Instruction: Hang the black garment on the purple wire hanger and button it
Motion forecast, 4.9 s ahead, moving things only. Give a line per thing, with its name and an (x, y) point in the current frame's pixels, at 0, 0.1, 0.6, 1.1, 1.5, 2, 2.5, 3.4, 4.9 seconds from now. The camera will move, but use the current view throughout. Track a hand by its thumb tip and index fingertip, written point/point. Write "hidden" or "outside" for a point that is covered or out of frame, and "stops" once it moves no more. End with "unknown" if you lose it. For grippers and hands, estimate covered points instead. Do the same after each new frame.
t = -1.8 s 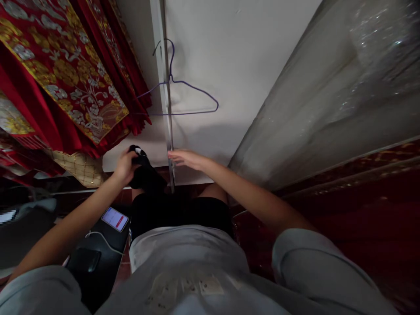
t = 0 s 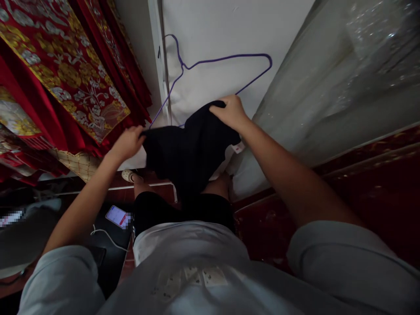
black garment: (189, 151) (184, 145) (179, 156) (179, 151) (180, 152) (189, 134) (182, 137) (146, 173) (180, 137)
purple wire hanger: (196, 81) (193, 82) (188, 86) (186, 86) (189, 81) (176, 82) (171, 85) (141, 134) (165, 89)
left hand: (147, 138)/(144, 139) (141, 115)/(140, 113) (153, 111)/(159, 108) (142, 105)/(143, 106) (160, 91)/(158, 100) (141, 94)/(137, 105) (143, 97)/(137, 100) (146, 137)/(144, 140) (167, 153)/(164, 158)
right hand: (211, 107)/(215, 111) (207, 109)/(213, 113) (199, 119)/(200, 123) (191, 124)/(196, 127) (201, 120)/(197, 115) (227, 84)/(228, 91) (237, 75)/(215, 99) (182, 128)/(180, 124) unknown

